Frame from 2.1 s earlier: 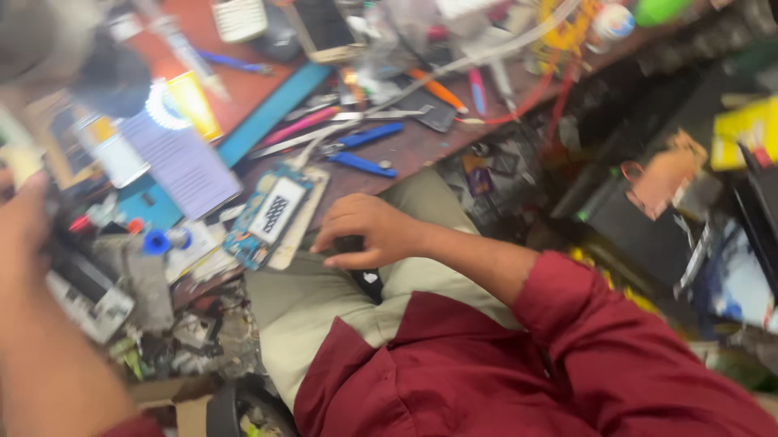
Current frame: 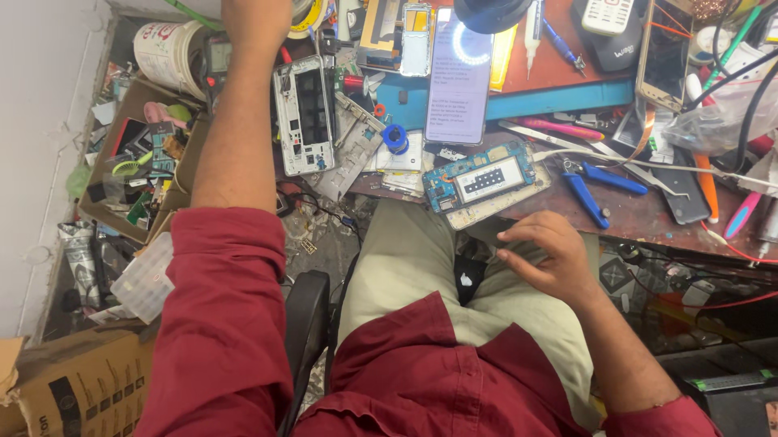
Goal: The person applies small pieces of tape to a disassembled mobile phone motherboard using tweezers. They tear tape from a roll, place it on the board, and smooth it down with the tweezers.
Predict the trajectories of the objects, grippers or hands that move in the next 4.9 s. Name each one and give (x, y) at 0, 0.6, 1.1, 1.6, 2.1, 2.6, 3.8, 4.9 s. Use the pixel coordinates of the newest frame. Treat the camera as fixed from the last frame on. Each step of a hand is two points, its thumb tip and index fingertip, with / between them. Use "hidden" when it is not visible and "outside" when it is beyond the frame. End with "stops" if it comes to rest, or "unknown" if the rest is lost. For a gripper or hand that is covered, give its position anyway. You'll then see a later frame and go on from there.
cream masking tape roll with yellow core: (309, 16) (294, 22) (277, 30) (475, 302) (471, 307) (487, 313) (462, 340) (488, 320)
right hand: (502, 254)/(505, 237) (504, 254)/(507, 235) (508, 253)/(513, 235) (491, 301)/(487, 266) (513, 303)/(507, 289) (524, 321)/(525, 303) (477, 344)/(478, 323) (498, 324)/(504, 307)

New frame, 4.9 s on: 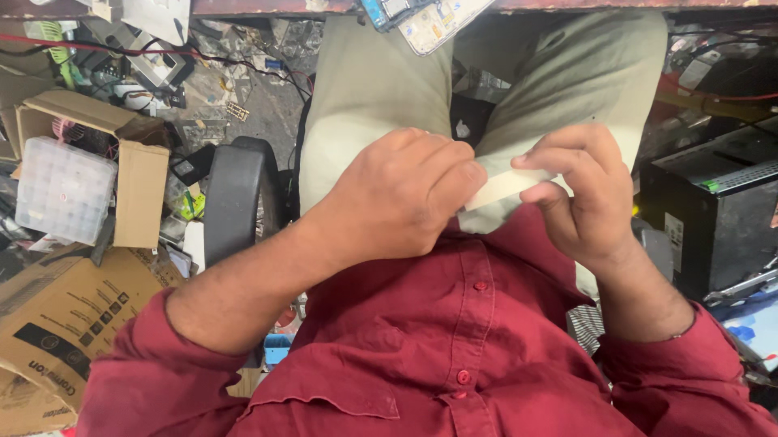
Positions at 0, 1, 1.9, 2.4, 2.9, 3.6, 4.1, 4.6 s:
cream masking tape roll with yellow core: (504, 186) (525, 197) (485, 208) (503, 194) outside hidden hidden hidden
small white tape piece: hidden hidden hidden (461, 116) (439, 128) (471, 139) (488, 155) (486, 162)
left hand: (463, 195)/(470, 176) (490, 209)/(484, 193) (466, 175)/(460, 168) (414, 107)/(460, 112) (427, 140)/(446, 129) (390, 156)/(455, 132) (427, 187)/(480, 145) (448, 195)/(458, 127)
right hand: (517, 185)/(524, 159) (555, 161)/(538, 150) (470, 204)/(488, 173) (485, 207)/(502, 178) outside (520, 132)/(515, 105) (508, 163)/(501, 166) (493, 164)/(491, 168)

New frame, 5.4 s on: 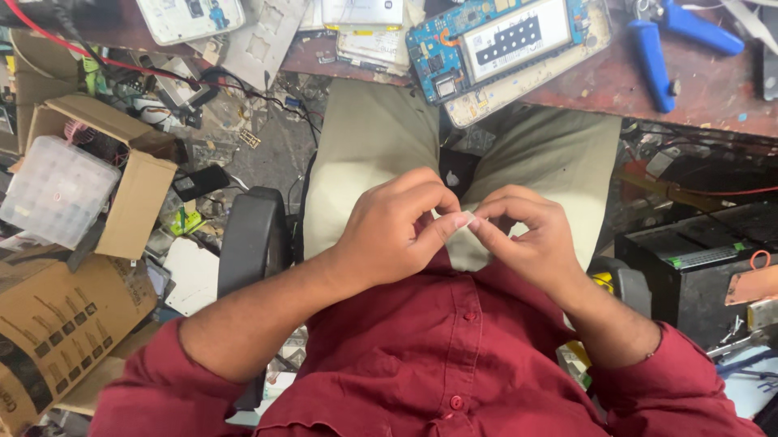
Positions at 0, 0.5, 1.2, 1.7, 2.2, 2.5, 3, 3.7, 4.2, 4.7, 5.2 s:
small white tape piece: (468, 218) (421, 40) (433, 61) (436, 61) (438, 65) (442, 63) hidden hidden (438, 71) (432, 67) (428, 66)
left hand: (462, 219)/(446, 215) (416, 49)/(405, 50) (434, 65)/(420, 79) (437, 67)/(419, 85) (440, 72)/(425, 82) (440, 68)/(426, 78) (450, 76)/(426, 79) (444, 66)/(424, 71) (426, 17)/(395, 58) (438, 66)/(404, 82) (436, 79)/(404, 86)
right hand: (476, 222)/(478, 217) (507, 100)/(506, 89) (482, 96)/(466, 76) (479, 99)/(470, 81) (478, 97)/(471, 81) (481, 99)/(472, 82) (483, 103)/(473, 77) (478, 108)/(463, 92) (490, 114)/(455, 89) (484, 111)/(455, 88) (477, 111)/(452, 89)

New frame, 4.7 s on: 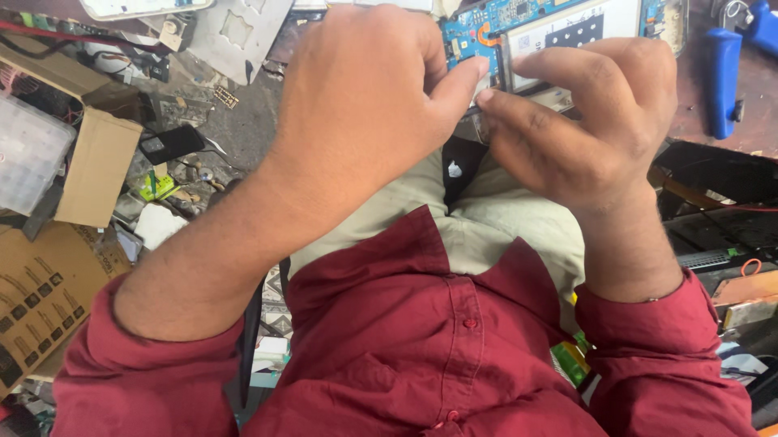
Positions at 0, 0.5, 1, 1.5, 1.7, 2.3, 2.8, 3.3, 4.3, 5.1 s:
cream masking tape roll with yellow core: hidden hidden hidden outside outside outside outside (609, 265) (544, 271) (548, 264)
small white tape piece: (483, 87) (477, 90) hidden hidden hidden hidden hidden hidden (468, 79) (468, 79)
left hand: (477, 69)/(431, 84) (474, 88)/(431, 91) (442, 83)/(392, 88) (350, 32)/(314, 50) (387, 44)/(351, 49) (444, 54)/(394, 57) (462, 53)/(420, 60) (574, 345)/(637, 331) (546, 262)/(542, 260) (535, 276)/(542, 263)
right hand: (520, 122)/(493, 97) (512, 122)/(490, 98) (489, 128)/(482, 103) (428, 111)/(435, 80) (453, 107)/(456, 71) (536, 67)/(551, 41) outside (630, 280)/(611, 252) (615, 227)/(553, 217) (607, 210)/(548, 205)

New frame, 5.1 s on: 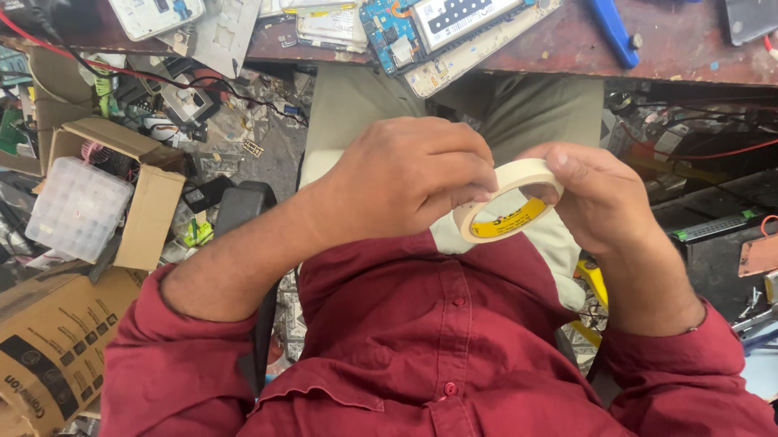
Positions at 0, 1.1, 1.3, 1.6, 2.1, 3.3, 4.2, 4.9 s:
cream masking tape roll with yellow core: (508, 200) (580, 162) (543, 180) (642, 77) hidden hidden hidden hidden
small shiny translucent tape piece: hidden hidden hidden hidden hidden (504, 162) (450, 95) (445, 82)
left hand: (484, 198)/(485, 183) (535, 108)/(551, 96) (505, 127)/(519, 111) (503, 190)/(506, 163) (471, 195)/(488, 139) (453, 186)/(488, 144) (392, 77)/(367, 67) (407, 88)/(397, 83)
right hand: (564, 152)/(517, 165) (560, 166)/(571, 142) (539, 183)/(538, 157) (658, 102)/(678, 69) outside (519, 166)/(518, 167) (468, 103)/(466, 98) (461, 87)/(456, 89)

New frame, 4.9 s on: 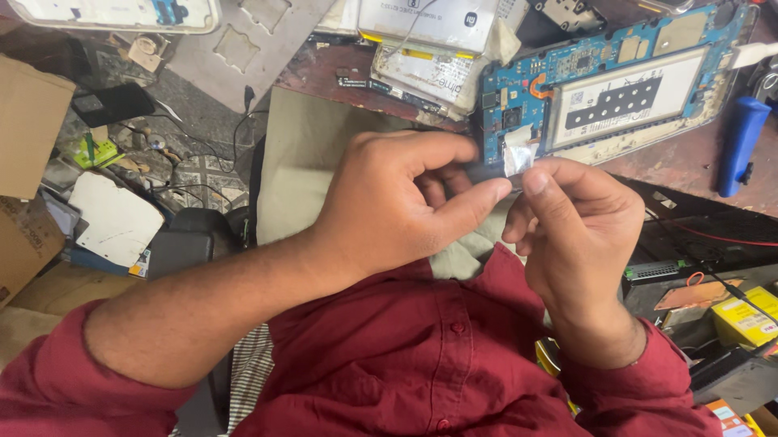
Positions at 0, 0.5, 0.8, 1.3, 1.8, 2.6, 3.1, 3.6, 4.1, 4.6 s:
left hand: (496, 191)/(476, 167) (497, 189)/(471, 165) (494, 191)/(472, 162) (496, 190)/(471, 164) (497, 186)/(470, 166) (497, 181)/(472, 159) (501, 179)/(473, 162) (501, 175)/(475, 165) (502, 168)/(471, 175) (503, 158)/(471, 177)
right hand: (540, 177)/(529, 171) (535, 181)/(527, 174) (533, 177)/(527, 172) (535, 177)/(527, 170) (532, 178)/(527, 169) (531, 176)/(525, 170) (532, 177)/(523, 172) (526, 176)/(524, 170) stops

